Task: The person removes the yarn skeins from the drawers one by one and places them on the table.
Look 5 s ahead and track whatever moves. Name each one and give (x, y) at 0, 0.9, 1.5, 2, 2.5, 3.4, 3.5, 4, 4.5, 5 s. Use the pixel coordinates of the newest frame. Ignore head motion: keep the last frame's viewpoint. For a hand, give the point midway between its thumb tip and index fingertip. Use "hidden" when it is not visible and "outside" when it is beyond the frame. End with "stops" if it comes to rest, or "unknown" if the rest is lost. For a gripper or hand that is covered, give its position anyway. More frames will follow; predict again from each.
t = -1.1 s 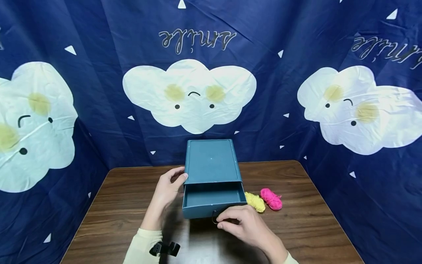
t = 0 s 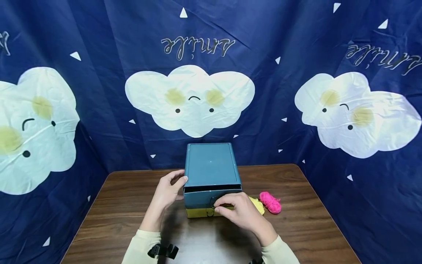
teal drawer with loop handle: (203, 207) (203, 207) (203, 207) (203, 207) (203, 207) (203, 207) (203, 207) (211, 202) (211, 205) (210, 208)
right hand: (209, 210) (209, 203) (214, 211) (212, 213) (208, 214) (206, 215) (206, 215) (206, 214) (205, 214) (205, 219)

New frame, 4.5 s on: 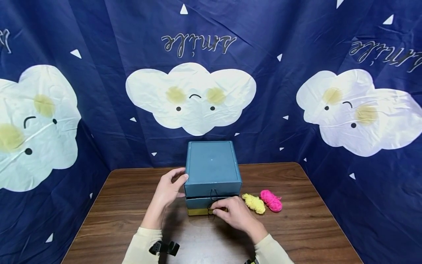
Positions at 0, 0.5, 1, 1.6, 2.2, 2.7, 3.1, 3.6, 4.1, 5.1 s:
teal drawer with loop handle: (212, 203) (211, 206) (212, 209) (211, 214) (211, 220) stops
right hand: (206, 212) (206, 217) (206, 221) (206, 227) (206, 234) (206, 238) (206, 238) (212, 231) (218, 219) (215, 210)

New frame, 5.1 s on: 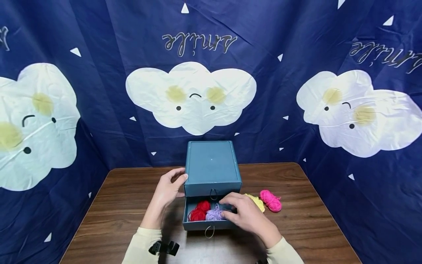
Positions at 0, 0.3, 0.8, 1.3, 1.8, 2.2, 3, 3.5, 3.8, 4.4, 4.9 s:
lavender yarn skein: (216, 215) (216, 215) (216, 215) (216, 214) (218, 213) (223, 209) (233, 206) (248, 201) (255, 201) (269, 200) (277, 202)
right hand: (215, 210) (212, 212) (212, 212) (213, 213) (213, 210) (217, 206) (231, 201) (245, 197) (253, 197) (266, 196) (275, 197)

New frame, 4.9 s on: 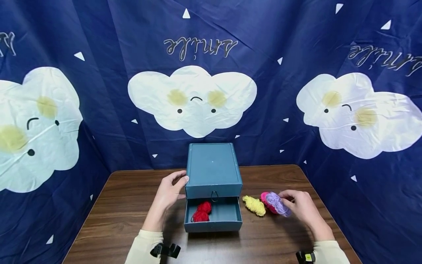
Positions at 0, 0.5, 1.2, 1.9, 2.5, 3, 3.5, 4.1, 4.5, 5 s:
lavender yarn skein: (278, 204) (285, 203) (289, 207) (293, 207) stops
right hand: (276, 200) (283, 199) (287, 203) (290, 202) (289, 201) (291, 199) (285, 195) (270, 191) (260, 193) (249, 196)

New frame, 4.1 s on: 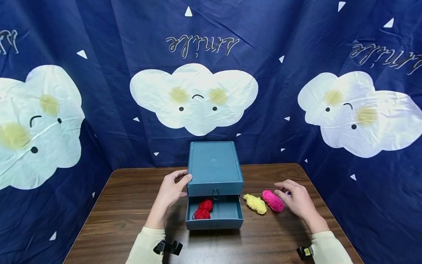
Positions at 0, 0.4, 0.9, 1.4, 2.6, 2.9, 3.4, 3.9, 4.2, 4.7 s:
right hand: (271, 189) (261, 191) (250, 195) (241, 198) (221, 205) (218, 206) (212, 208) (208, 209) (206, 209) (202, 209)

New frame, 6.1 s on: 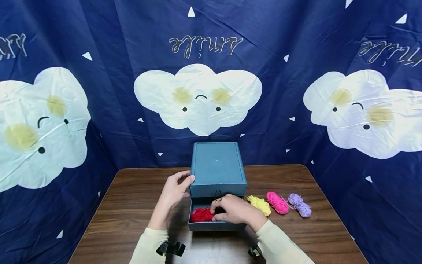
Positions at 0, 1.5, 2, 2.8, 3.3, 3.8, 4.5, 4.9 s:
red yarn skein: (204, 215) (203, 216) (206, 218) (211, 215) (215, 212) (221, 212) (231, 211) (239, 210)
right hand: (206, 219) (207, 218) (211, 219) (214, 215) (219, 212) (225, 211) (236, 210) (244, 209)

